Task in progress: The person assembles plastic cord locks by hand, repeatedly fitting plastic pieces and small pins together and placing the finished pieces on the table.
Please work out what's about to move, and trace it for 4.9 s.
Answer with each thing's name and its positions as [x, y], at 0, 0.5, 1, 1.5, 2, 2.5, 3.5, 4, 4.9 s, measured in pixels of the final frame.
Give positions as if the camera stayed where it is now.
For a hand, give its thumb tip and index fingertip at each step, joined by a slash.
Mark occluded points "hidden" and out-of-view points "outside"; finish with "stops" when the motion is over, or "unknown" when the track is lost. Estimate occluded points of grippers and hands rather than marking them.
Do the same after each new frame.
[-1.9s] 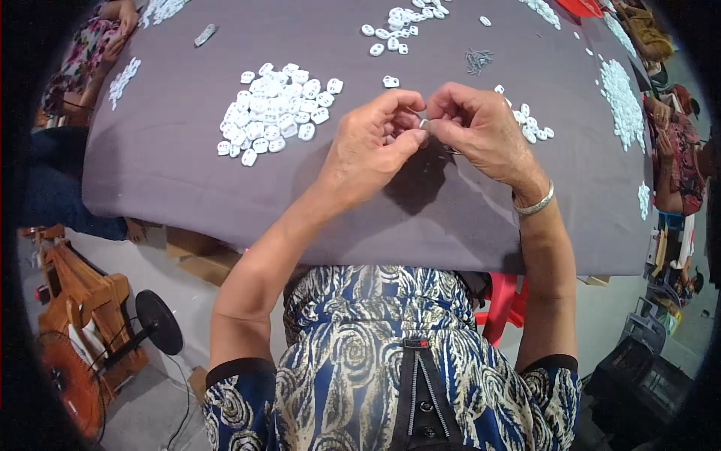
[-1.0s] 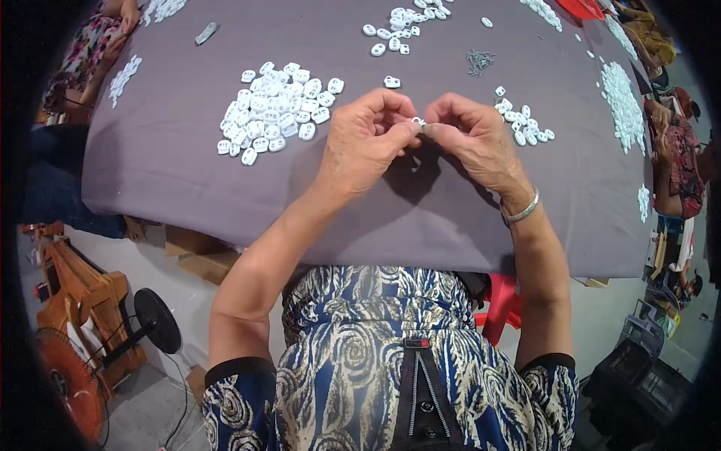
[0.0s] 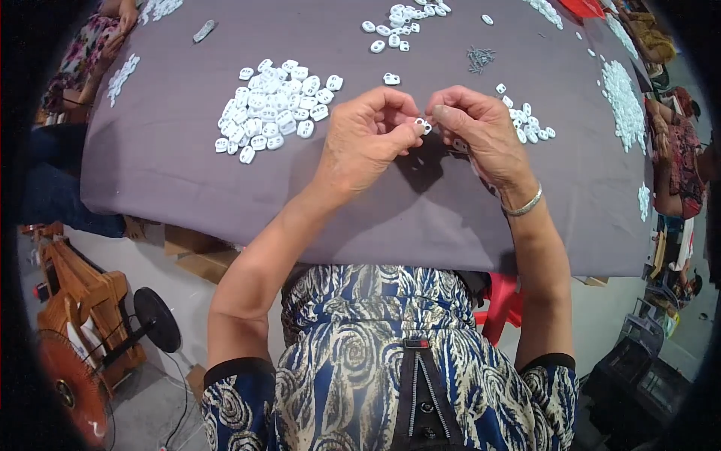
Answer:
white oval cord lock shell: hidden [460, 146] [460, 146] [460, 146] [460, 146] [460, 146] [463, 107] [436, 109] [433, 114]
left hand: [421, 126]/[418, 116] [421, 127]/[417, 115] [422, 128]/[418, 115] [424, 129]/[420, 113] [421, 127]/[416, 111] [421, 124]/[412, 107] [415, 119]/[404, 101] [423, 129]/[413, 108] [423, 130]/[413, 111]
right hand: [438, 107]/[429, 109] [435, 109]/[431, 118] [434, 109]/[432, 120] [433, 111]/[433, 122] [429, 116]/[432, 120] [464, 86]/[447, 103] [462, 106]/[461, 107] [443, 100]/[435, 100] [440, 106]/[432, 109]

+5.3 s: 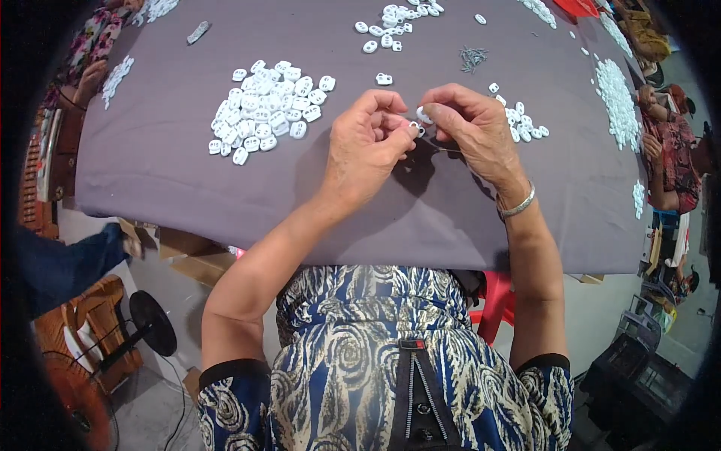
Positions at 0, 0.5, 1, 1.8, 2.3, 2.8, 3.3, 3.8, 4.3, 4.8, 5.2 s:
white oval cord lock shell: [424, 114] [416, 119] [420, 114] [420, 119] [419, 128] [405, 122] hidden hidden hidden hidden hidden
left hand: [415, 129]/[405, 109] [413, 127]/[405, 107] [411, 121]/[404, 105] [409, 120]/[406, 110] [413, 122]/[410, 110] [408, 126]/[405, 113] [412, 131]/[417, 98] [390, 114]/[406, 132] [407, 110]/[405, 109] [397, 110]/[394, 111] [284, 70]/[277, 59]
right hand: [431, 108]/[423, 108] [425, 113]/[420, 113] [414, 129]/[418, 99] [408, 136]/[418, 117] [407, 144]/[415, 125] [399, 146]/[417, 130] [393, 159]/[404, 147] [375, 167]/[378, 156] [379, 153]/[392, 146] [384, 141]/[410, 129] [456, 80]/[457, 96]

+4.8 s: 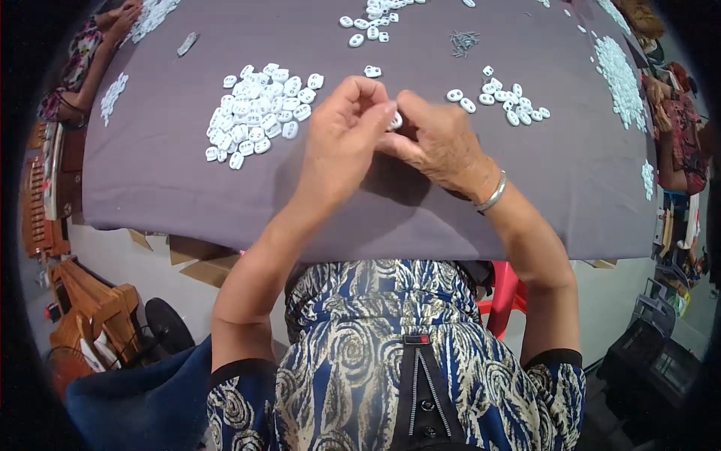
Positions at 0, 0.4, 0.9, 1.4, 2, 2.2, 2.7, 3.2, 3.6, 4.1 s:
white oval cord lock shell: hidden [392, 116] [392, 113] [387, 123] [385, 127] [381, 130] [400, 119] [390, 120] [392, 111] [388, 105]
left hand: [388, 101]/[385, 102] [271, 72]/[264, 62] [437, 304]/[449, 302] [474, 343]/[485, 341] [454, 340]/[495, 341] [430, 336]/[471, 323] [380, 120]/[383, 101] [383, 116]/[384, 102] [386, 107]/[385, 99] [391, 117]/[393, 99]
right hand: [378, 134]/[405, 119] [447, 66]/[451, 82] [403, 114]/[409, 106] [395, 126]/[396, 112] [388, 131]/[391, 121] [386, 132]/[390, 122] [410, 121]/[403, 111] [417, 105]/[416, 93] [521, 102]/[526, 102] [496, 103]/[500, 102]

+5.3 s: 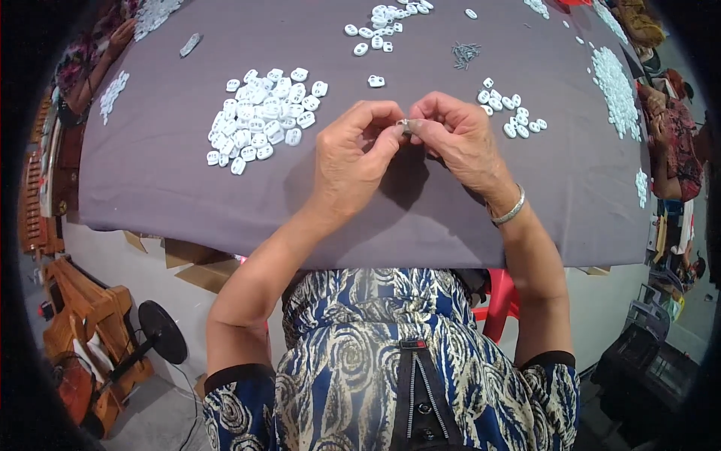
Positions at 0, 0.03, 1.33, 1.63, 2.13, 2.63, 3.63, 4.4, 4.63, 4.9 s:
white oval cord lock shell: [388, 116] [388, 116] [388, 116] [388, 116] [388, 116] [388, 116] [388, 116] [401, 103] [400, 103] [398, 109]
white two-hole cord lock insert: [404, 126] [405, 125] [402, 128] [403, 125] [405, 130] [404, 131] [357, 102] [381, 117] [392, 128] [395, 130]
small metal spring pin: hidden hidden hidden [409, 108] [398, 117] [385, 108] [358, 92] [384, 107] [396, 117] [397, 120]
left hand: [394, 128]/[398, 116] [395, 127]/[398, 114] [400, 131]/[403, 120] [399, 126]/[399, 111] [400, 130]/[395, 108] [399, 131]/[387, 106] [357, 104]/[345, 86] [378, 117]/[367, 94] [390, 126]/[382, 102] [390, 129]/[384, 103]
right hand: [416, 123]/[413, 126] [417, 123]/[414, 126] [473, 70]/[477, 73] [421, 98]/[418, 85] [406, 114]/[403, 101] [407, 115]/[404, 103] [416, 104]/[418, 99] [403, 111]/[404, 102] [405, 103]/[403, 101] [405, 106]/[402, 105]

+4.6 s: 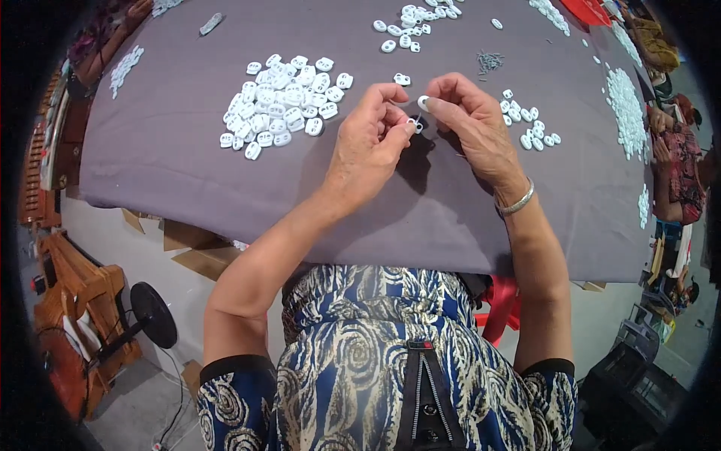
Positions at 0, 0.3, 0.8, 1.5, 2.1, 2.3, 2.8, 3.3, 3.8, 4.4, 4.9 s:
white oval cord lock shell: [425, 103] [422, 108] [422, 109] [414, 118] [421, 117] [421, 119] [419, 123] [417, 129] [394, 140] [383, 136] [383, 137]
right hand: [431, 104]/[428, 101] [430, 106]/[426, 105] [429, 108]/[427, 108] [422, 117]/[421, 117] [417, 133]/[415, 109] [421, 134]/[416, 110] [411, 138]/[415, 109] [403, 143]/[422, 130] [382, 151]/[394, 141] [378, 147]/[383, 137] [375, 149]/[385, 140]

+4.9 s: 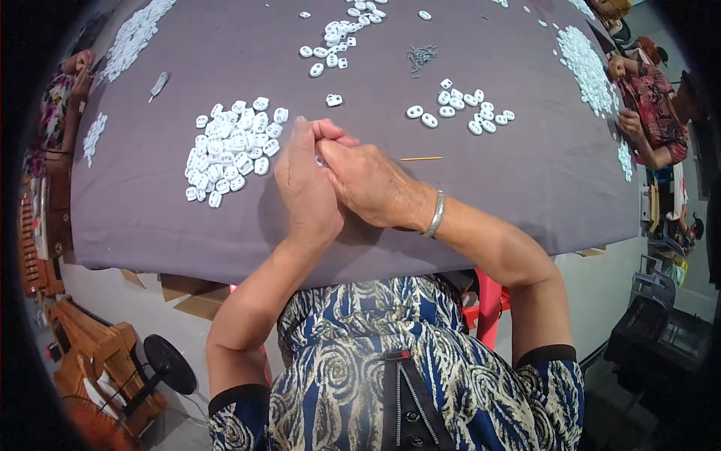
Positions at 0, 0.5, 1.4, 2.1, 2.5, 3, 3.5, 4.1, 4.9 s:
white two-hole cord lock insert: [446, 83] [446, 83] [446, 83] [393, 107] [359, 142] [348, 139] stops
left hand: [296, 124]/[332, 132] [296, 121]/[328, 129] [263, 119]/[259, 117] [345, 143]/[344, 129] [358, 145]/[350, 122] [350, 145]/[339, 120] stops
right hand: [320, 174]/[329, 163] [322, 176]/[328, 162] [464, 71]/[469, 74] [398, 96]/[402, 96] [364, 126]/[361, 130] [365, 136]/[364, 143] [371, 132]/[374, 133] [451, 92]/[458, 88] [444, 84]/[450, 84]

